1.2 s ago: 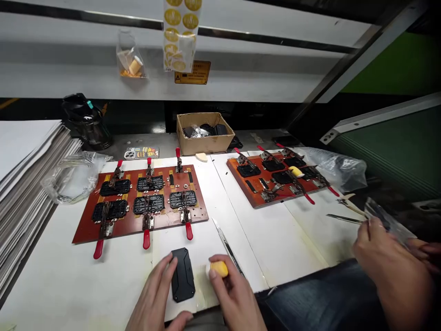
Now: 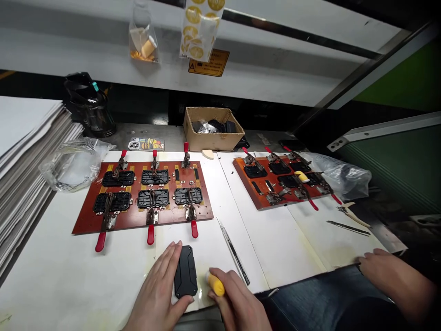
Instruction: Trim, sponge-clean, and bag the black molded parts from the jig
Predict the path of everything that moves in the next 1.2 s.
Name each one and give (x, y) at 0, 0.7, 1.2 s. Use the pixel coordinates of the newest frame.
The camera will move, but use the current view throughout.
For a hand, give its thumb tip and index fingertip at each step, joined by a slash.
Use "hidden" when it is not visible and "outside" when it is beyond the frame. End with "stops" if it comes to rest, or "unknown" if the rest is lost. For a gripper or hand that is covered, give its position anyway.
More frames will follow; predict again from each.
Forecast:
yellow sponge applicator: (216, 285) (209, 257) (197, 274)
right hand: (218, 294)/(208, 275) (206, 257)/(202, 246) (205, 283)/(193, 265)

